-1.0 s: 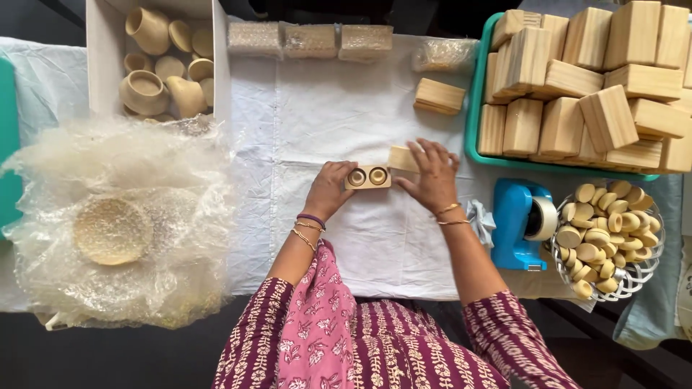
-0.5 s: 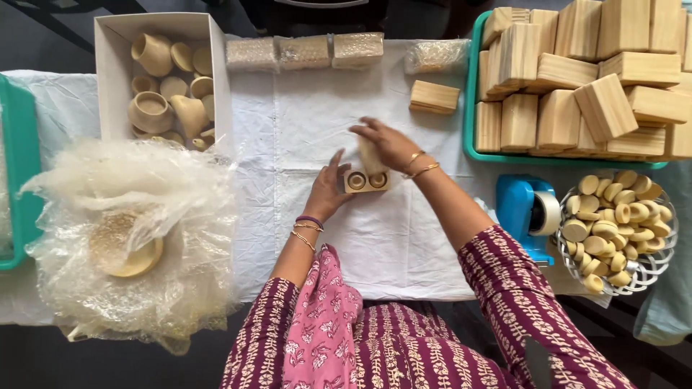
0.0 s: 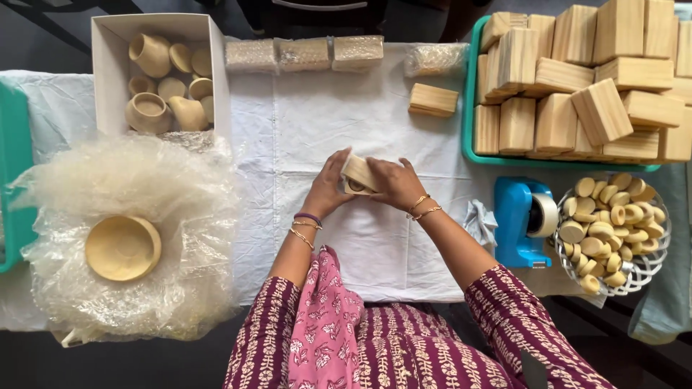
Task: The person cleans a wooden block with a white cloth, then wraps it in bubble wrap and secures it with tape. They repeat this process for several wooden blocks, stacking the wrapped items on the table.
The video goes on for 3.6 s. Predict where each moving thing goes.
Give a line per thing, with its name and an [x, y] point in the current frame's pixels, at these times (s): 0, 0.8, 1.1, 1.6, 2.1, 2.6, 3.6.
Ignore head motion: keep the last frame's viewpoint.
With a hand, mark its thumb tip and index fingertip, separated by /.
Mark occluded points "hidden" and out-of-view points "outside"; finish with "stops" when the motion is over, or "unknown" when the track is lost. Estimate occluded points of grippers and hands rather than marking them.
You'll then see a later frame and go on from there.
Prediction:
wooden block with two round holes: [360, 186] [367, 180] [375, 176] [362, 178] [367, 177] [368, 181] [372, 180]
crumpled white cloth: [480, 221] [465, 199] [340, 175] [382, 153] [395, 165] [404, 169] [406, 162]
left hand: [359, 196]/[347, 148] [356, 196]/[349, 162] [346, 181]/[343, 167] [353, 191]/[346, 162] [364, 193]/[345, 163] [365, 195]/[353, 170] [361, 192]/[356, 164]
right hand: [371, 200]/[368, 159] [454, 211]/[465, 192] [345, 187]/[341, 175] [383, 166]/[379, 157] [394, 161]/[401, 153] [401, 167]/[408, 162] [400, 159]/[402, 144]

